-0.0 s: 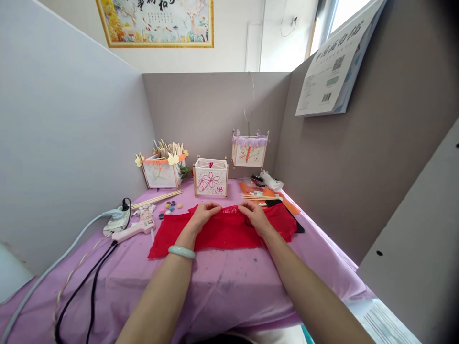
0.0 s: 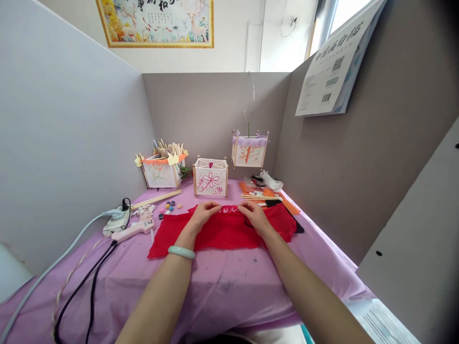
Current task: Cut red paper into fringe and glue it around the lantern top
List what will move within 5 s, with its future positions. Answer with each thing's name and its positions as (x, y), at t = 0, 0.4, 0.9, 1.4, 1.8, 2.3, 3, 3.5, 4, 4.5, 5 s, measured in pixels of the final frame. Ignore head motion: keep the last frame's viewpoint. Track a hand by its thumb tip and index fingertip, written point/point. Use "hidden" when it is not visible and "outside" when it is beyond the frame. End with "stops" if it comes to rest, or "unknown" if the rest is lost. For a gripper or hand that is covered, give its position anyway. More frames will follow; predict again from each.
red paper fringe strip: (229, 209) (228, 213) (237, 213) (239, 212) (240, 210) (238, 210) (228, 211) (222, 220) (226, 219) stops
left hand: (222, 207)/(221, 208) (221, 205)/(221, 206) (227, 213)/(225, 215) (229, 218)/(230, 212) (231, 229)/(234, 219) (228, 216)/(226, 218) (219, 205)/(216, 211) (213, 219)/(210, 226) (211, 220)/(212, 216) (213, 221)/(213, 221) (209, 222)/(209, 222)
right hand: (238, 208)/(239, 211) (236, 210)/(236, 212) (241, 207)/(241, 208) (244, 206)/(243, 208) (248, 205)/(246, 206) (249, 205)/(246, 207) (239, 211)/(240, 213) (233, 223)/(233, 224) (244, 210)/(242, 210) (245, 213)/(243, 213) (242, 216)/(244, 217)

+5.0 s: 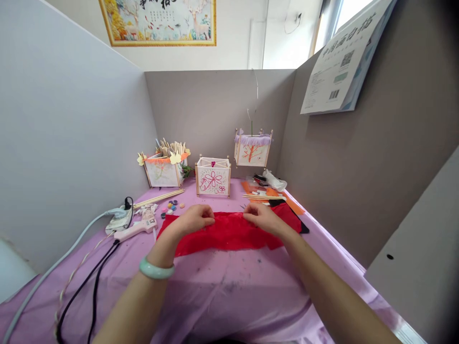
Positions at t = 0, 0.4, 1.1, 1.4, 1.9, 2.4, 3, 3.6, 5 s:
red paper fringe strip: (229, 219) (226, 227) (220, 230) (212, 229) (212, 229) (212, 229) (245, 226) (244, 225) (238, 224)
left hand: (212, 222)/(212, 222) (205, 228)/(207, 222) (213, 246)/(211, 229) (209, 248)/(209, 234) (208, 247)/(208, 235) (219, 248)/(217, 232) (241, 229)/(239, 226) (240, 228)/(243, 227) (242, 221)/(241, 224)
right hand: (246, 216)/(247, 218) (249, 223)/(249, 221) (227, 252)/(226, 227) (211, 252)/(209, 227) (213, 251)/(214, 227) (238, 240)/(238, 222) (256, 225)/(252, 221) (253, 215)/(246, 217) (244, 220)/(244, 222)

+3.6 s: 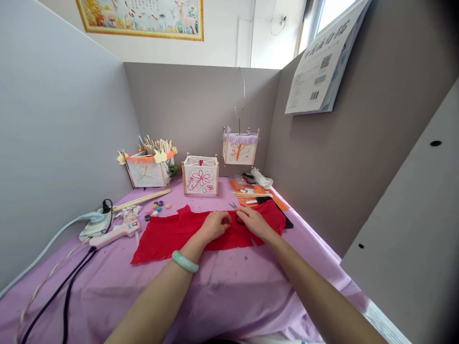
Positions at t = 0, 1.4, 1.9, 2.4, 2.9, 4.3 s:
red paper fringe strip: (231, 224) (225, 223) (229, 225) (205, 229) (200, 228) (198, 228)
left hand: (227, 226)/(231, 226) (229, 219)/(229, 223) (226, 220)/(225, 217) (191, 231)/(194, 231) (193, 225)/(193, 225) (190, 224)/(192, 221)
right hand: (240, 213)/(234, 215) (231, 219)/(231, 221) (235, 220)/(233, 214) (215, 251)/(216, 226) (205, 249)/(208, 225) (201, 251)/(201, 230)

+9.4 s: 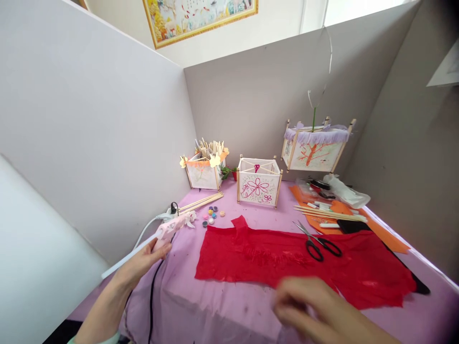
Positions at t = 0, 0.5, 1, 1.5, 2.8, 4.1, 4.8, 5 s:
pink hot glue gun: (171, 230) (155, 232) (144, 239) (140, 249) (286, 248) stops
left hand: (170, 246)/(169, 247) (158, 245)/(158, 254) (153, 249)/(152, 258) (151, 264)/(147, 276) (295, 263)/(282, 280) (294, 262)/(281, 276) stops
right hand: (264, 287)/(263, 297) (194, 212)/(192, 214) (179, 216)/(180, 220) (196, 201)/(197, 206) (318, 271)/(311, 267) stops

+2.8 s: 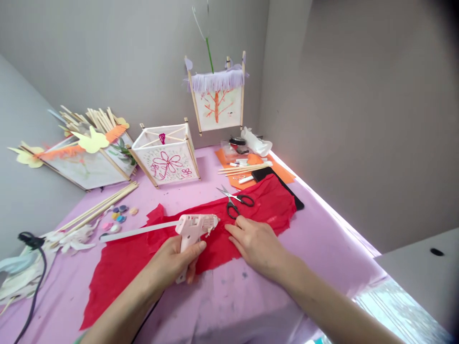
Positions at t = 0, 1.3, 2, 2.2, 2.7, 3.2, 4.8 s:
pink hot glue gun: (194, 231) (193, 229) (193, 231) (193, 231) (194, 230) (196, 232) (205, 224)
left hand: (206, 242)/(193, 269) (207, 241)/(194, 264) (207, 240)/(193, 265) (206, 241)/(192, 265) (207, 240)/(193, 267) (207, 242)/(194, 271) (206, 235)/(210, 228)

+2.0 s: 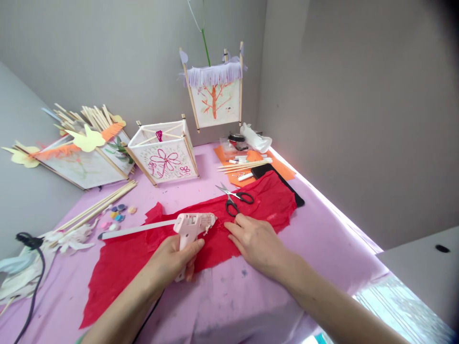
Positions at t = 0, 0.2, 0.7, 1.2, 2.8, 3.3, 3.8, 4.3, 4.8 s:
pink hot glue gun: (191, 229) (191, 229) (192, 229) (193, 231) (202, 222) (199, 222) (197, 223) (193, 231) (185, 231)
left hand: (205, 239)/(192, 264) (205, 239)/(191, 264) (206, 238)/(192, 265) (206, 241)/(192, 269) (204, 234)/(208, 226) unknown

